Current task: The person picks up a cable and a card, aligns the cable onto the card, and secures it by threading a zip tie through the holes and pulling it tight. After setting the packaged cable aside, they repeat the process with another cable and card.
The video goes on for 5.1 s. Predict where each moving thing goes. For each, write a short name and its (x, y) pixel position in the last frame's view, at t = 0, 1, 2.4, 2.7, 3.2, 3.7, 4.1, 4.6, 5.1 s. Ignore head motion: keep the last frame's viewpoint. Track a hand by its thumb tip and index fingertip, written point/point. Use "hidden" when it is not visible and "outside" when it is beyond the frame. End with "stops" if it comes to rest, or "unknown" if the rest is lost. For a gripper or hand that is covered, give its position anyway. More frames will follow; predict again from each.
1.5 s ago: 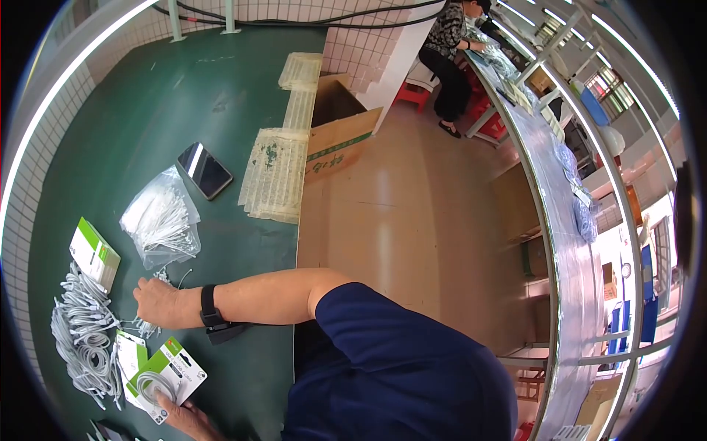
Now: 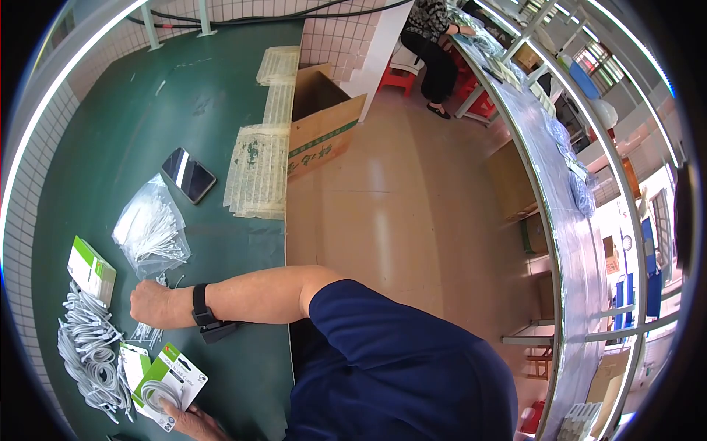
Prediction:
green and white packaging card: (170, 385) (167, 392) (207, 404) (200, 405) (202, 407) (204, 410) (216, 419) (223, 417) (223, 417)
coiled white USB cable: (160, 395) (169, 399) (221, 387) (215, 387) (220, 393) (225, 400) (232, 418) (237, 415) (237, 415)
white zip tie: hidden (118, 317) (149, 356) (137, 351) (143, 357) (143, 361) (161, 392) (164, 392) (169, 393)
left hand: (158, 395)/(157, 389) (170, 406)/(167, 402) (207, 407)/(189, 400) (202, 409)/(184, 403) unknown
right hand: (156, 314)/(153, 311) (120, 320)/(119, 316) (131, 356)/(130, 355) (141, 357)/(138, 355) (143, 358)/(149, 358) (147, 363)/(149, 361) (177, 409)/(170, 407) (180, 408)/(172, 406) (184, 409)/(177, 406)

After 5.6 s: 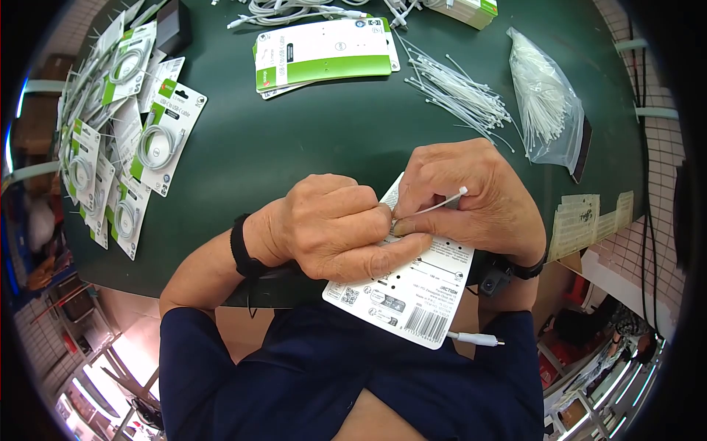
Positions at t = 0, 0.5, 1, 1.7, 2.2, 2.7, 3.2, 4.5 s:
green and white packaging card: (402, 276) (393, 152) (399, 49) (388, 48) (393, 58) (401, 62) (411, 57) (423, 72)
coiled white USB cable: (475, 338) (400, 176) (382, 55) (377, 55) (388, 60) (400, 65) (410, 62) (417, 73)
white zip tie: (433, 206) (329, 202) (379, 124) (382, 150) (399, 144) (396, 140) (393, 159) (438, 82)
left hand: (383, 245)/(420, 241) (389, 181)/(390, 145) (373, 56)/(358, 34) (371, 57)/(362, 41) (386, 69)/(379, 54) (387, 74)/(384, 61) (395, 75)/(386, 51) (409, 89)/(407, 80)
right hand: (407, 227)/(413, 217) (488, 103)/(504, 77) (403, 135)/(401, 132) (386, 144)/(384, 144) (404, 121)/(400, 115) (408, 123)/(403, 111) (402, 133)/(404, 123) (424, 103)/(444, 95)

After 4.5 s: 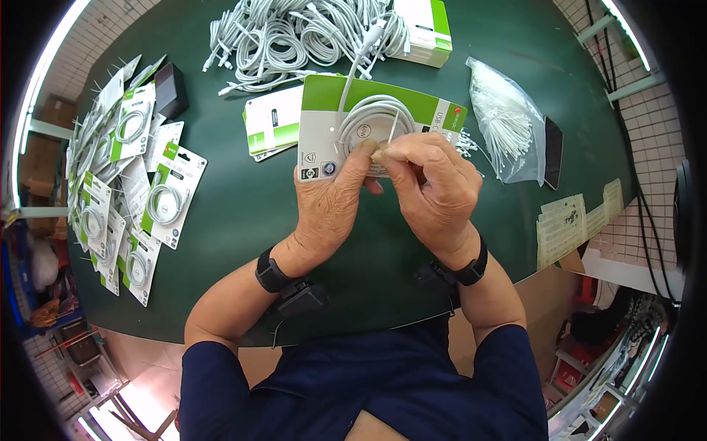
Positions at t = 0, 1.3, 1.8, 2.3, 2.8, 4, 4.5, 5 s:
green and white packaging card: (380, 128) (362, 115) (364, 118) (364, 119) (364, 118) (377, 131) (420, 161) (416, 173)
coiled white USB cable: (376, 130) (369, 128) (371, 129) (371, 130) (370, 128) (375, 131) (407, 165) (409, 175)
white zip tie: (390, 137) (373, 182) (373, 182) (373, 182) (369, 184) (366, 188) (395, 203) (395, 206)
left hand: (369, 145)/(369, 136) (360, 140)/(362, 132) (365, 143)/(364, 135) (365, 141)/(366, 134) (364, 141)/(363, 133) (367, 150)/(371, 143) (390, 170)/(389, 135) (394, 179)/(392, 145)
right hand: (382, 155)/(394, 147) (382, 181)/(379, 174) (382, 173)/(381, 169) (384, 168)/(384, 166) (379, 173)/(376, 171) (380, 171)/(376, 164) (454, 143)/(437, 125) (445, 160)/(411, 137)

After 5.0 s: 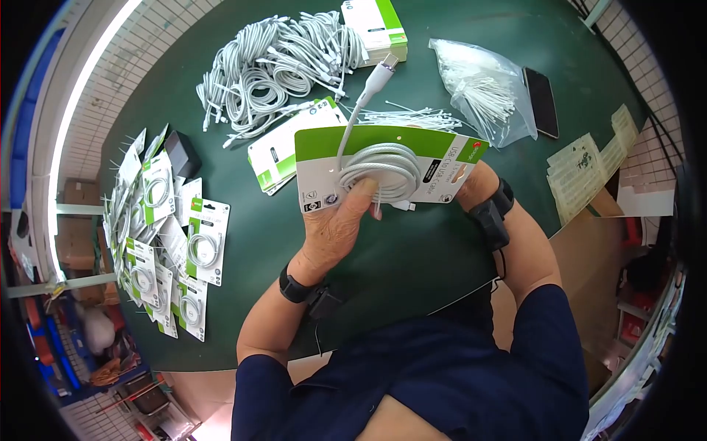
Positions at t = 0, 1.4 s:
green and white packaging card: (387, 169) (345, 171)
coiled white USB cable: (381, 173) (334, 175)
left hand: (368, 180)/(359, 153) (337, 186)/(324, 167)
right hand: (418, 148)/(387, 137) (373, 162)/(356, 137)

